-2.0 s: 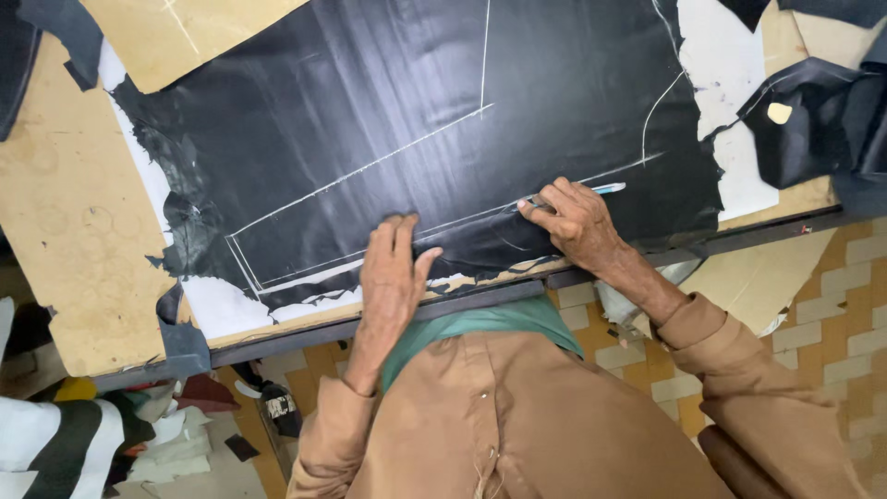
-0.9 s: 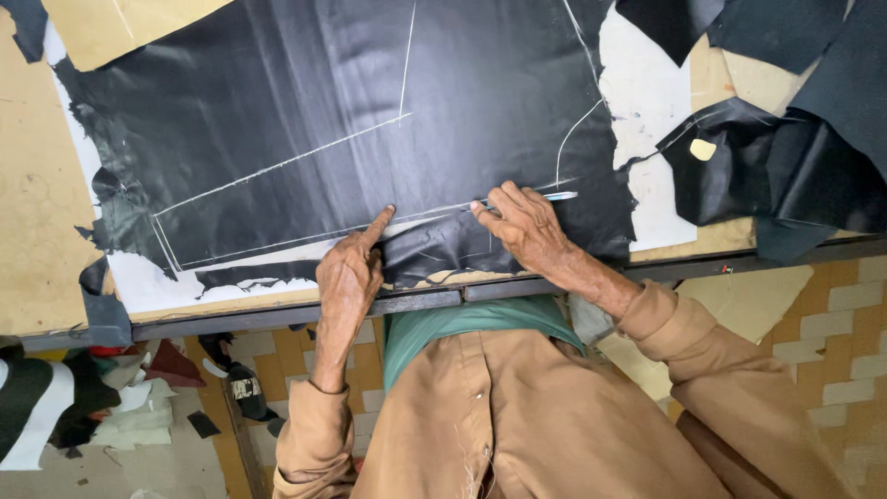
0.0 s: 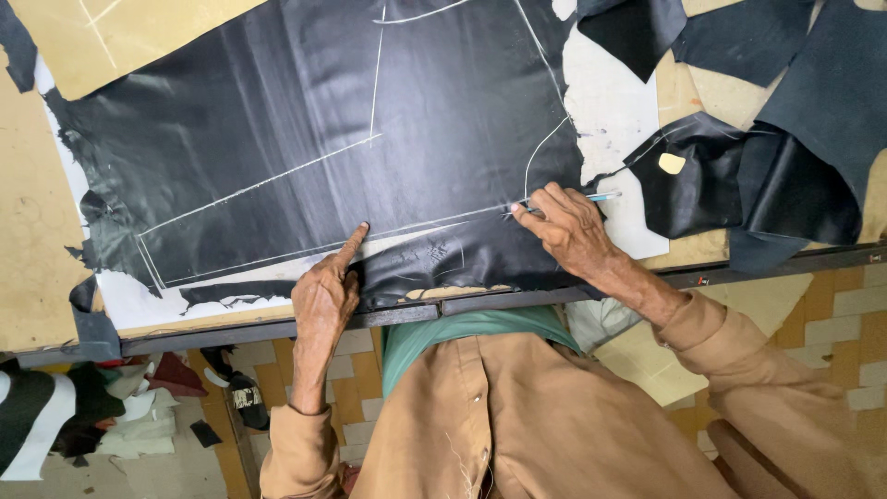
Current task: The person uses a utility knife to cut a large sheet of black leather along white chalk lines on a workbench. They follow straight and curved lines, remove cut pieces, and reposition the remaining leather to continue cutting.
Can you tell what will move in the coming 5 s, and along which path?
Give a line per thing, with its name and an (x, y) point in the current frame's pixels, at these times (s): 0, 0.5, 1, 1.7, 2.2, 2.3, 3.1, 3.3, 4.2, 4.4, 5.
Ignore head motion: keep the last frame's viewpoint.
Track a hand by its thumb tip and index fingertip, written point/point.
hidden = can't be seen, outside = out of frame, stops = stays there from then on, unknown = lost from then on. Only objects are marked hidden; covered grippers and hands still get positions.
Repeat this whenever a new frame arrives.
turquoise utility knife: (560, 202) (633, 198) (556, 312) (573, 168) (264, 213) (207, 241) (69, 313) (62, 314) (98, 274) (107, 294) (103, 303)
wide ragged black leather offcut: (450, 259) (450, 259) (524, 239) (587, 217) stops
left hand: (345, 276)/(360, 224) (354, 280)/(352, 230) (500, 292)/(520, 272) (391, 271)/(343, 221) (94, 311)/(39, 319) (72, 332)/(27, 338) (77, 319)/(53, 303) (75, 319)/(50, 303) (87, 309)/(26, 298) (96, 316)/(51, 302) (89, 313)/(89, 299)
right hand: (536, 217)/(515, 208) (616, 202)/(591, 193) (534, 316)/(548, 262) (567, 172)/(565, 152) (251, 213)/(253, 203) (195, 243)/(192, 226) (79, 314)/(56, 314) (76, 315)/(52, 317) (102, 284)/(89, 268) (118, 295)/(100, 288) (111, 302)/(92, 304)

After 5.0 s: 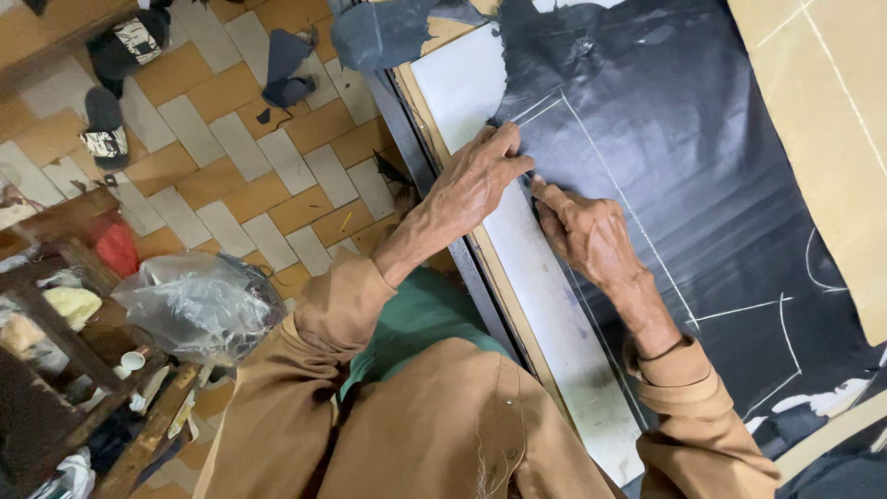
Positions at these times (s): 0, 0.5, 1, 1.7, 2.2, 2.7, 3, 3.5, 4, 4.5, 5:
turquoise utility knife: (545, 202) (564, 252) (593, 309) (625, 378) (634, 392) (649, 425) (659, 447) (672, 481) outside outside outside
long thin black leather strip: hidden (530, 205) (531, 234) (537, 262) (528, 268) (543, 293) (572, 334) (570, 344) (564, 354) (571, 367) (606, 486)
left hand: (514, 169)/(527, 159) (517, 167)/(506, 156) (498, 186)/(525, 178) (484, 209)/(522, 194) (590, 338)/(592, 333) (606, 355)/(616, 345) (611, 362)/(621, 353) (605, 374)/(633, 366) (609, 382)/(636, 372) (619, 395)/(626, 383) outside
right hand: (547, 212)/(538, 184) (563, 259)/(557, 231) (590, 316)/(583, 288) (618, 381)/(616, 362) (629, 394)/(625, 368) (645, 427)/(642, 403) (654, 448)/(652, 426) (665, 482)/(665, 461) outside/(688, 491) outside outside

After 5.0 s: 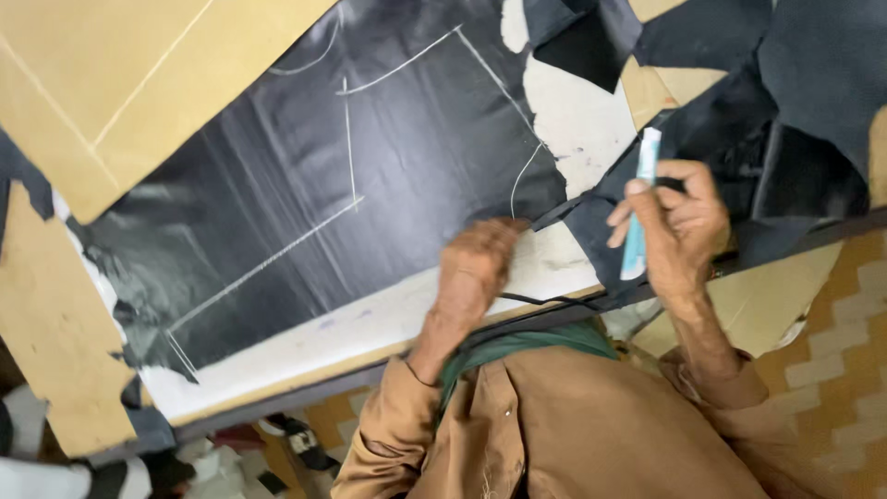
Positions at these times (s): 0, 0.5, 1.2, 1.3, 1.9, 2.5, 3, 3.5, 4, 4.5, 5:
turquoise utility knife: (640, 204) (501, 194) (483, 218) (485, 219) (483, 223) (492, 250) (525, 289) (691, 174) (549, 92) (479, 35) (475, 42)
long thin black leather strip: (541, 301) (508, 294) stops
small curved black leather offcut: hidden (527, 182) (527, 182) (527, 182) (527, 182) (519, 195) (525, 193) (643, 220) hidden hidden hidden
left hand: (507, 250)/(527, 226) (466, 176)/(497, 153) (477, 158)/(508, 145) (488, 152)/(521, 136) (516, 165)/(527, 151) (519, 164)/(525, 151) (529, 152)/(526, 144) (615, 233)/(626, 227) (457, 81)/(449, 19) (447, 51)/outside (450, 53)/outside
right hand: (629, 190)/(642, 178) (501, 176)/(514, 164) (481, 197)/(493, 179) (483, 200)/(494, 182) (478, 204)/(488, 192) (483, 241)/(492, 217) (518, 290)/(519, 258) (686, 161)/(696, 150) (529, 84)/(525, 52) (466, 37)/(463, 15) (461, 44)/(453, 20)

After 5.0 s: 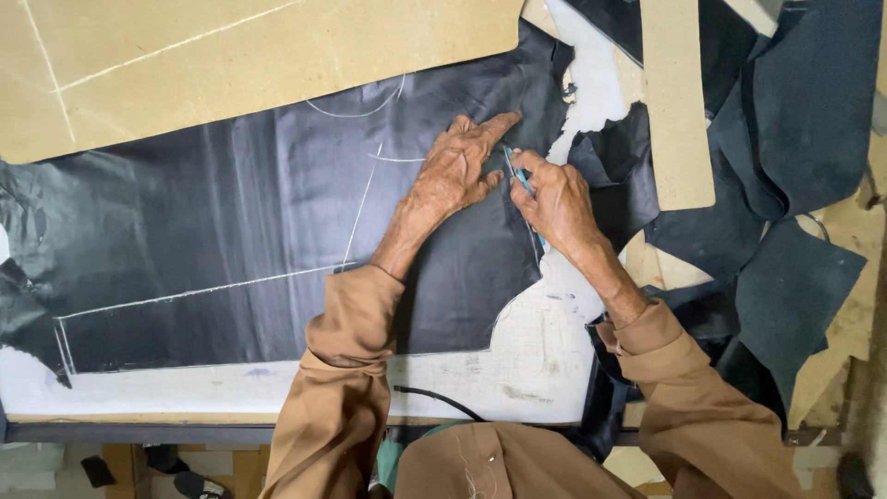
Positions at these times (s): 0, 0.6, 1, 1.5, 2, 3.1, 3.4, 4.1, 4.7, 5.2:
turquoise utility knife: (527, 186) (543, 240) (549, 277) (580, 320) (511, 283) (439, 391) (446, 380) (453, 399) (517, 261) (415, 251)
large chalk-marked black leather sheet: (295, 233) (295, 233) (295, 233) (295, 233) (277, 243) (206, 269) (228, 261) (237, 275) (238, 283) (218, 261)
left hand: (498, 181)/(511, 114) (528, 180)/(553, 157) (540, 169)/(536, 170) (505, 215)/(490, 167) (43, 406)/outside (29, 383)/outside (31, 371)/outside outside (265, 323)/(245, 299) (318, 252)/(289, 217)
right hand: (513, 181)/(514, 158) (532, 235)/(532, 209) (536, 269)/(538, 242) (576, 328)/(576, 315) (489, 297)/(511, 279) (426, 344)/(437, 355) (419, 344)/(430, 346) (424, 388)/(437, 407) (492, 263)/(520, 255) (407, 252)/(392, 231)

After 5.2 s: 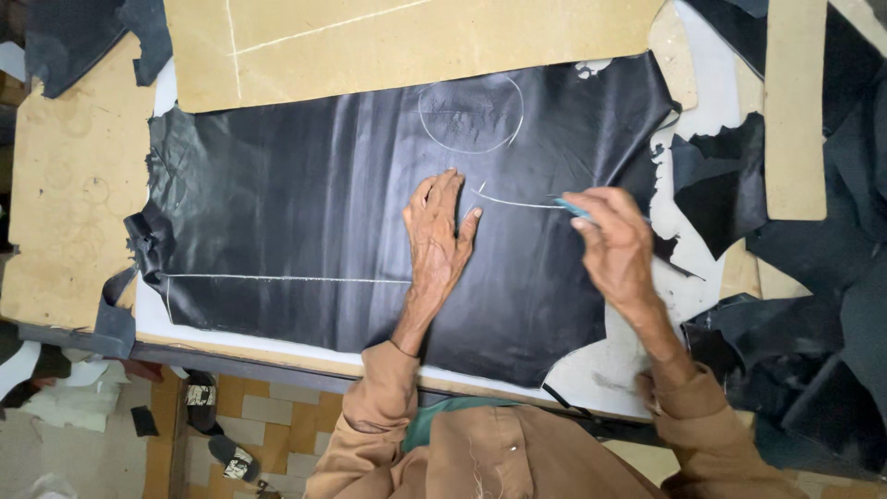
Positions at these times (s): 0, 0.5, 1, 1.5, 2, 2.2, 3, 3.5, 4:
turquoise utility knife: (588, 216) (529, 199) (531, 201) (530, 202) (529, 202) (531, 185) (552, 165) (540, 179) (545, 251)
left hand: (478, 213)/(459, 179) (475, 201)/(456, 170) (474, 201)/(456, 169) (474, 200)/(455, 170) (474, 200)/(455, 169) (470, 197)/(450, 165) (458, 199)/(437, 167) (461, 197)/(441, 165) (478, 202)/(462, 170)
right hand: (577, 217)/(570, 195) (512, 192)/(488, 174) (511, 192)/(485, 173) (508, 193)/(485, 178) (509, 195)/(488, 176) (511, 183)/(501, 169) (523, 176)/(532, 166) (513, 182)/(519, 166) (532, 240)/(535, 224)

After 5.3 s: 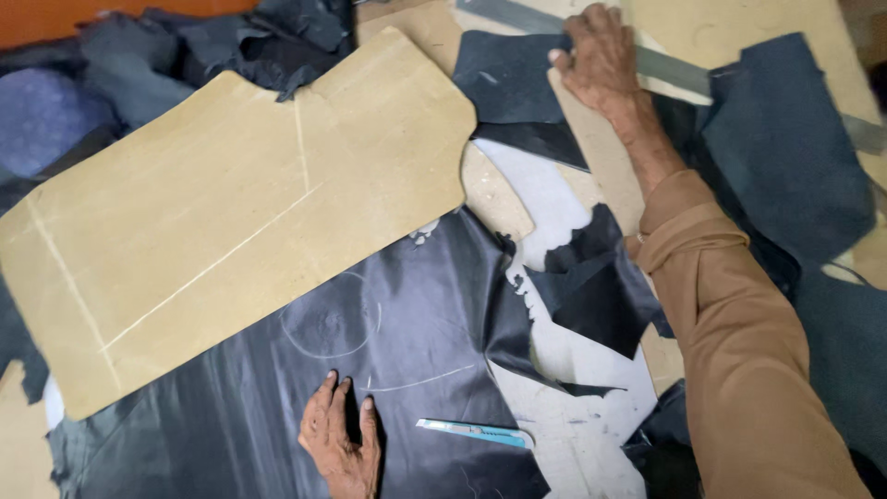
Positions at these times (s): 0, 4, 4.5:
right hand: (536, 43)/outside (290, 151)/(309, 145) unknown

